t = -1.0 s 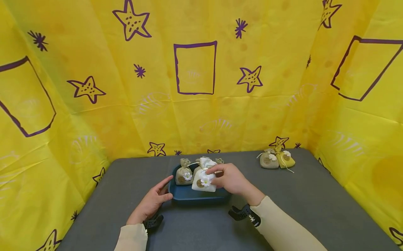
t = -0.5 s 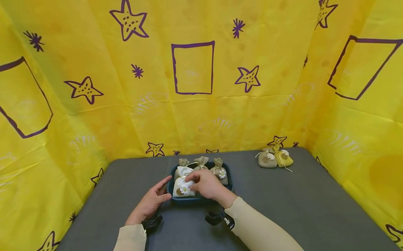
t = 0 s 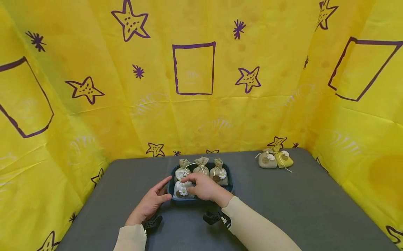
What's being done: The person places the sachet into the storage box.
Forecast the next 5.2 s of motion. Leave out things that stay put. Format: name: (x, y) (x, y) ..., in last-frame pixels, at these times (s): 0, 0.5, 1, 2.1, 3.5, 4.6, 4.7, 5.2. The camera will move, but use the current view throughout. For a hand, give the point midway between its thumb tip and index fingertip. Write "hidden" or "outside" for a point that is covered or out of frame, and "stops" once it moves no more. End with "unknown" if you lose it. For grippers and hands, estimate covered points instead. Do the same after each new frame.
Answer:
yellow sachet with flower: (284, 160) (284, 160) (284, 160) (284, 160) (283, 160) (281, 170) (282, 170) (279, 169)
right hand: (180, 187) (185, 185) (207, 173) (285, 175) (284, 160) (279, 168) (281, 168) (278, 166)

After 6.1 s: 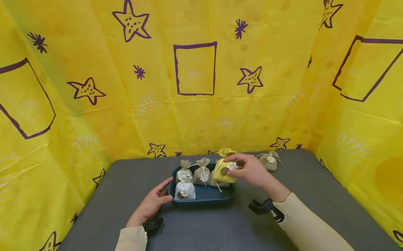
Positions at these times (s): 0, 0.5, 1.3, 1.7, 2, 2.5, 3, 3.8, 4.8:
yellow sachet with flower: (225, 170) (210, 180) (205, 186) stops
right hand: (224, 168) (207, 181) (202, 187) (202, 185) (203, 184) (225, 180) (265, 181) (292, 177) (270, 160)

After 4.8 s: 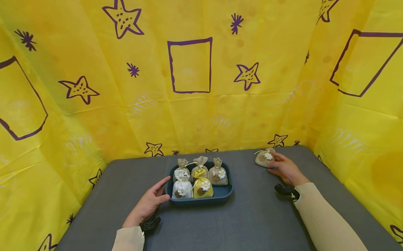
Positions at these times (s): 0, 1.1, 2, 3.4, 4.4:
beige burlap sachet with flower: (265, 159) (261, 162) (257, 173) (224, 170) (220, 186)
right hand: (268, 158) (260, 164) (257, 173) (226, 172) (221, 178)

